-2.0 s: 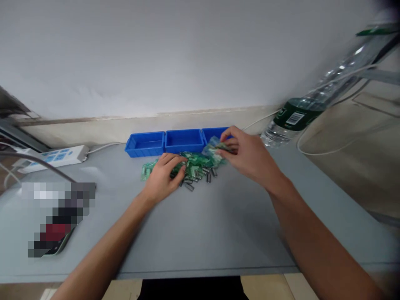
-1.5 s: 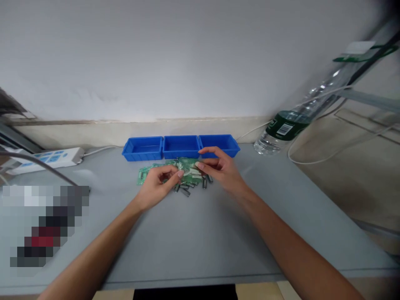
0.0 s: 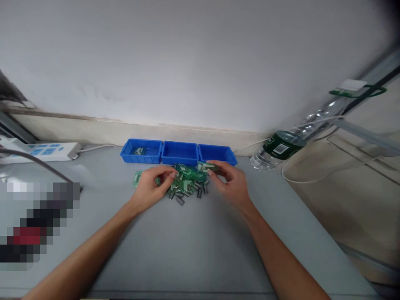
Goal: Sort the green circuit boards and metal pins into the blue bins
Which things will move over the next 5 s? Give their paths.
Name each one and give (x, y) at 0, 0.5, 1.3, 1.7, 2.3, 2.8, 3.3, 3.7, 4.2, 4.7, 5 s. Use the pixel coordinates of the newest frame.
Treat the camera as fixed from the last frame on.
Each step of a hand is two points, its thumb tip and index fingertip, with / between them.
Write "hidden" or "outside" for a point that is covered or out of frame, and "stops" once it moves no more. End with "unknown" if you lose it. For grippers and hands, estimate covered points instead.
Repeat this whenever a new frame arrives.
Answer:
green circuit board in clear bag: (203, 168) (189, 175) (140, 152) (140, 152) (140, 152) hidden hidden hidden hidden hidden hidden
green circuit board in clear bag: hidden hidden hidden (190, 173) (185, 178) (143, 154) (143, 154) (143, 154) hidden hidden hidden
green circuit board in clear bag: hidden hidden hidden hidden hidden (189, 175) (194, 173) (189, 177) (160, 156) (143, 154) (143, 154)
left hand: (175, 174)/(177, 175) (181, 179)/(178, 189) (172, 177)/(176, 177) (176, 181)/(180, 179) (175, 175)/(179, 177) (158, 163)/(161, 156) (169, 172)/(174, 172) (177, 188)/(181, 197) (157, 163)/(162, 160) (161, 167)/(166, 164) (168, 174)/(176, 174)
right hand: (208, 171)/(206, 164) (197, 176)/(200, 163) (193, 181)/(186, 174) (199, 177)/(190, 168) (197, 173)/(197, 163) (195, 179)/(186, 168) (203, 171)/(199, 167) (198, 173)/(200, 167) (197, 178)/(193, 170) (201, 179)/(192, 171) (203, 173)/(197, 169)

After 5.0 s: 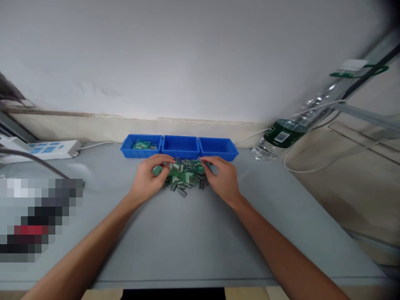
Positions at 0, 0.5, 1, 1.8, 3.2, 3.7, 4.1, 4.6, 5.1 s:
green circuit board in clear bag: (196, 167) (192, 169) (147, 141) (142, 145) hidden hidden hidden hidden hidden
green circuit board in clear bag: hidden hidden (202, 167) (192, 161) (143, 145) (143, 145) (143, 145) hidden hidden
green circuit board in clear bag: hidden hidden hidden hidden (197, 169) (191, 167) (173, 155) (145, 145) (145, 145)
left hand: (169, 165)/(177, 164) (183, 179)/(190, 180) (158, 156)/(157, 141) (175, 171)/(182, 168) (163, 158)/(167, 156) (182, 175)/(188, 176) (167, 156)/(167, 154) (166, 167)/(172, 156) (169, 168)/(177, 166)
right hand: (205, 163)/(198, 160) (199, 164)/(200, 158) (204, 172)/(198, 161) (198, 165)/(199, 157) (190, 173)/(191, 161) (191, 172)/(189, 157) (194, 165)/(192, 159) (194, 165)/(191, 161) (194, 167)/(192, 162)

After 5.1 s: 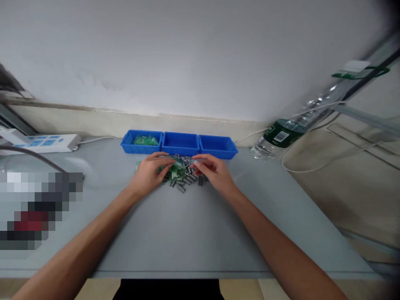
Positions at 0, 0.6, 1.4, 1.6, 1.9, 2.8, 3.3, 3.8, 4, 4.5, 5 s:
green circuit board in clear bag: (176, 167) (185, 163) (143, 140) (143, 140) (143, 140) hidden hidden hidden hidden hidden hidden
green circuit board in clear bag: hidden hidden (172, 168) (171, 168) (165, 165) (151, 143) (146, 142) (148, 142) (148, 142) (143, 142) (143, 142)
left hand: (169, 164)/(176, 163) (180, 168)/(180, 164) (169, 172)/(179, 158) (168, 169)/(178, 158) (170, 159)/(173, 157) (148, 148)/(156, 147) (144, 151)/(156, 148) (145, 147)/(154, 142) (144, 152)/(155, 144) (158, 174)/(164, 161) (147, 182)/(156, 166)
right hand: (193, 163)/(192, 159) (190, 168)/(189, 164) (193, 163)/(191, 161) (194, 163)/(191, 162) (192, 165)/(191, 162) (190, 166)/(187, 168) stops

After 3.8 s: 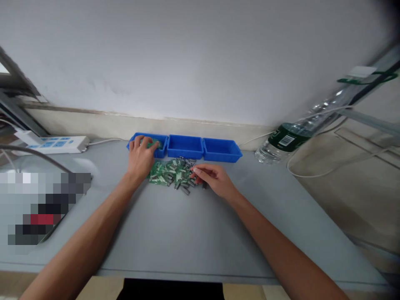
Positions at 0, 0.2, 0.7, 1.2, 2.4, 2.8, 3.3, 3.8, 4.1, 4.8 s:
green circuit board in clear bag: (159, 173) (159, 173) (158, 172) (154, 174) (155, 144) (145, 144) (145, 144) hidden hidden hidden
green circuit board in clear bag: hidden hidden hidden hidden (149, 170) (152, 166) (149, 159) (161, 163) (162, 155) (152, 144)
left hand: (150, 149)/(159, 144) (149, 154)/(160, 146) (163, 176)/(169, 164) (152, 184)/(161, 168) (148, 148)/(159, 148) (150, 168)/(159, 160) (158, 168)/(158, 153) (163, 155)/(165, 146) (157, 153)/(155, 149) (143, 155)/(152, 150)
right hand: (194, 170)/(190, 172) (194, 169)/(191, 171) (195, 169)/(191, 170) (192, 171)/(189, 171) (167, 141)/(168, 141) (170, 151)/(169, 152) (167, 166)/(165, 164) (168, 161)/(171, 163) (170, 157)/(173, 160) (167, 168)/(167, 170)

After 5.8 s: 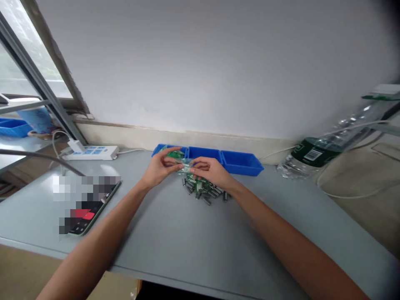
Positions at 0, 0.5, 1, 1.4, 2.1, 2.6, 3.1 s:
green circuit board in clear bag: (186, 167) (172, 152) (172, 152) (172, 152) (172, 152) hidden hidden
green circuit board in clear bag: hidden (197, 178) (197, 178) (198, 176) (194, 164) (174, 149) (165, 152)
left hand: (184, 166)/(181, 149) (165, 151)/(168, 150) (170, 163)/(176, 162) (188, 180)/(195, 170) (190, 167)/(188, 163) (170, 148)/(175, 148) (171, 161)/(179, 161)
right hand: (188, 171)/(189, 168) (190, 164)/(191, 165) (199, 159)/(197, 159) (205, 179)/(200, 172) (198, 159)/(197, 161) (200, 167)/(198, 165) (202, 191)/(196, 175)

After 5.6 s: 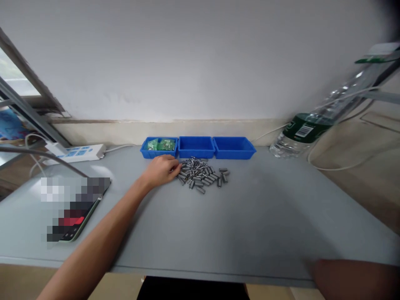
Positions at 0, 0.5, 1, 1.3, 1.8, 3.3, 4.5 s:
left hand: (181, 165)/(175, 172) (180, 166)/(175, 172) (176, 173)/(175, 170) (171, 172)/(174, 170) (189, 165)/(186, 160) (177, 166)/(178, 167) (174, 163)/(180, 163)

